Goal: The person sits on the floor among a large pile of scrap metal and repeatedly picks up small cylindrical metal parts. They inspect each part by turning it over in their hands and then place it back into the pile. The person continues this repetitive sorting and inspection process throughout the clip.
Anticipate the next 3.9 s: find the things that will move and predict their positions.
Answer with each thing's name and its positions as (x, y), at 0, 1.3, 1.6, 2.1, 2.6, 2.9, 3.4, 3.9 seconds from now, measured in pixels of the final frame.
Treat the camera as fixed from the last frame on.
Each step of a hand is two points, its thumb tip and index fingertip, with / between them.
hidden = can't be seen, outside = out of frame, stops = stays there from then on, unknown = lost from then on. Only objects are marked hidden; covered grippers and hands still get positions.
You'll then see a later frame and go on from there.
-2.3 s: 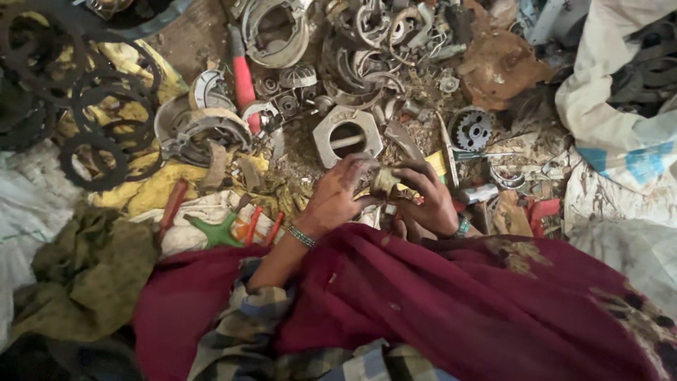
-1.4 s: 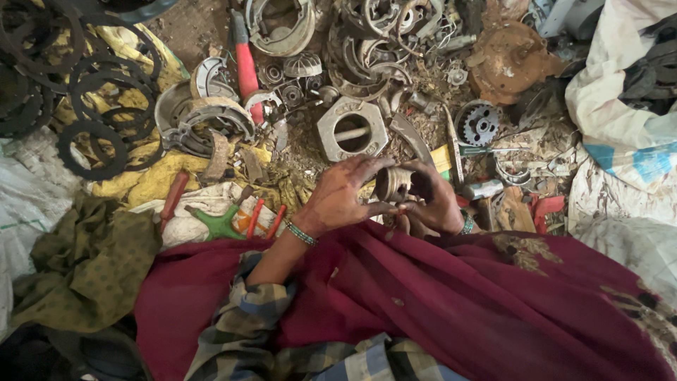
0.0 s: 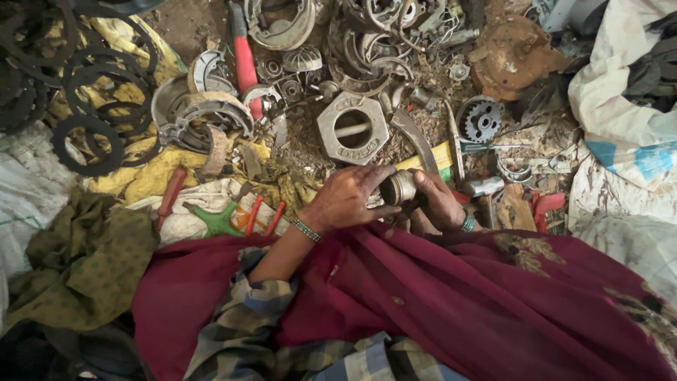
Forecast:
small grooved metal piston: (399, 187) (398, 182) (398, 182) (397, 182) (400, 185) (399, 192) (403, 205) (404, 205)
left hand: (399, 215)/(396, 163) (399, 206)/(397, 163) (400, 206)/(392, 162) (398, 203)/(402, 166) (398, 207)/(399, 170) (381, 196)/(397, 185) (394, 203)/(399, 187) (398, 196)/(392, 190)
right hand: (420, 174)/(399, 184) (419, 173)/(403, 172) (419, 174)/(403, 169) (416, 176)/(404, 171) (414, 175)/(405, 176) (410, 178)/(406, 192) (407, 177)/(399, 193) (408, 181)/(400, 196)

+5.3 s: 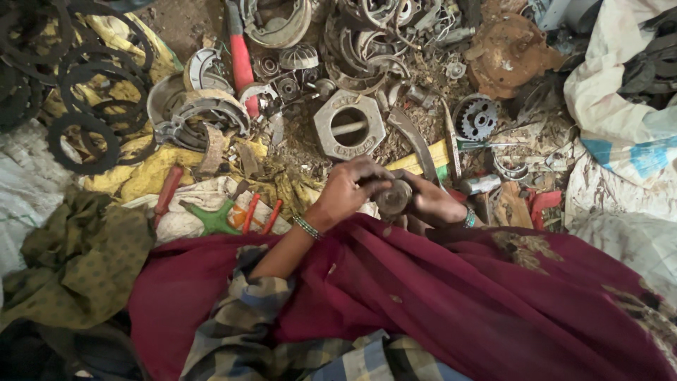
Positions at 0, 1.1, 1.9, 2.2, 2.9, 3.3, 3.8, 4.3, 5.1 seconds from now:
small grooved metal piston: (394, 197) (399, 173) (402, 172) (396, 180) (398, 181) (399, 186) (394, 180) (402, 182) (386, 197)
left hand: (389, 188)/(388, 177) (374, 161)/(367, 164) (389, 187)/(383, 171) (373, 185)/(376, 171) (372, 192)/(375, 180) (368, 193)/(373, 183) (377, 188)/(376, 180) (377, 190)/(382, 180) (372, 177)/(361, 174)
right hand: (413, 200)/(390, 174) (419, 168)/(398, 167) (417, 161)/(394, 173) (410, 164)/(384, 192) (397, 191)/(385, 186) (394, 200)/(385, 182) (405, 180)/(386, 192) (394, 198)/(388, 185) (386, 214)/(387, 184)

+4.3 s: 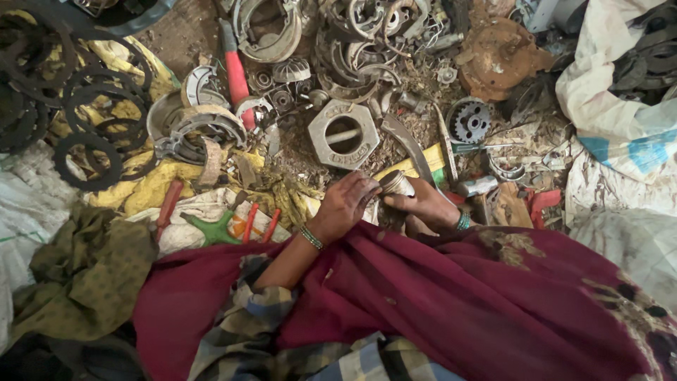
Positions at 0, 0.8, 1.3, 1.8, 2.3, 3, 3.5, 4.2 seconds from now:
small grooved metal piston: (397, 186) (383, 201) (382, 202) (384, 195) (397, 173) (402, 146) (384, 153) (386, 167)
left hand: (373, 195)/(376, 185) (368, 182)/(358, 180) (353, 175)/(347, 175) (224, 72)/(238, 106) (336, 166)/(325, 139) (330, 166)/(327, 142) (333, 164)/(328, 140) (374, 180)/(374, 158)
right hand: (390, 202)/(384, 189) (384, 218)/(384, 188) (397, 207)/(380, 183) (385, 209)/(384, 176) (414, 162)/(393, 169) (375, 154)/(384, 138) (374, 160)/(382, 132) (408, 155)/(379, 161)

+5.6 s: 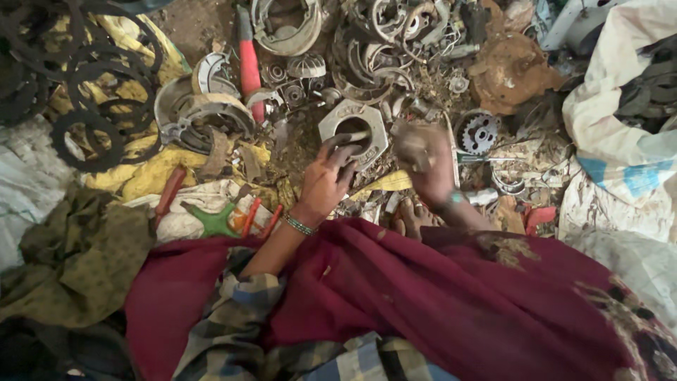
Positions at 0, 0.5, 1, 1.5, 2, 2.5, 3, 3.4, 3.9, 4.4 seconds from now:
small grooved metal piston: (413, 148) (386, 148) (394, 151) (391, 175) (480, 139) (448, 169) (443, 167) (428, 178) (419, 192) (420, 190)
left hand: (353, 166)/(357, 149) (356, 166)/(358, 149) (356, 166)/(357, 148) (383, 198)/(380, 184) (387, 205)/(378, 200) (326, 149)/(322, 152) (359, 154)/(352, 134) (416, 202)/(415, 164) (410, 192)/(406, 180) (404, 201)/(412, 185)
right hand: (382, 148)/(391, 131) (382, 148)/(396, 122) (387, 158)/(397, 128) (392, 186)/(392, 157) (495, 139)/(469, 134) (469, 164)/(443, 165) (469, 167)/(435, 162) (446, 169)/(417, 173) (439, 182)/(409, 179) (441, 183)/(409, 178)

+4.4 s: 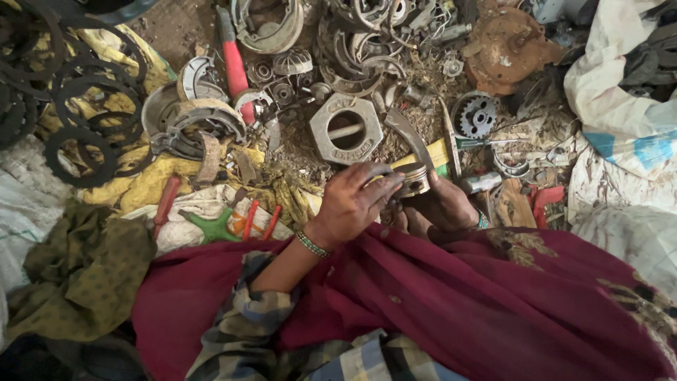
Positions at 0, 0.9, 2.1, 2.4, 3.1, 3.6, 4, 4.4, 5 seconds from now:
left hand: (396, 193)/(402, 176) (399, 183)/(385, 163) (406, 210)/(396, 159) (405, 208)/(398, 157) (392, 203)/(401, 165) (394, 202)/(400, 168) (386, 197)/(403, 173) (384, 196)/(401, 175) (390, 196)/(388, 173)
right hand: (433, 171)/(400, 168) (420, 189)/(412, 158) (404, 201)/(421, 162) (403, 203)/(418, 162) (405, 201)/(410, 159) (409, 197)/(410, 160) (421, 177)/(411, 169) (420, 173)/(407, 169) (420, 169)/(407, 169)

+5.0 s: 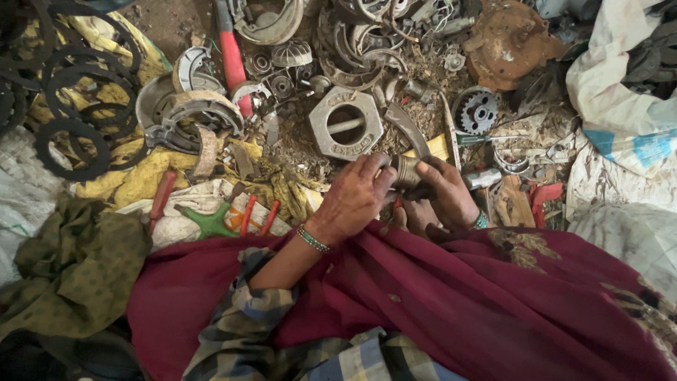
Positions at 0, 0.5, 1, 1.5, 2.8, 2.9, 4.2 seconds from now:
small grooved metal piston: (406, 173) (409, 166) (406, 167) (397, 183) (396, 189) (398, 189) (391, 202)
left hand: (391, 192)/(389, 168) (396, 185)/(380, 158) (382, 163)/(383, 142) (376, 160)/(380, 153) (379, 184)/(375, 173) (380, 184)/(376, 173) (382, 198)/(382, 188)
right hand: (422, 164)/(409, 164) (435, 159)/(406, 160) (425, 183)/(414, 150) (405, 207)/(407, 171) (405, 211)/(397, 167) (404, 211)/(397, 167) (401, 215)/(391, 181)

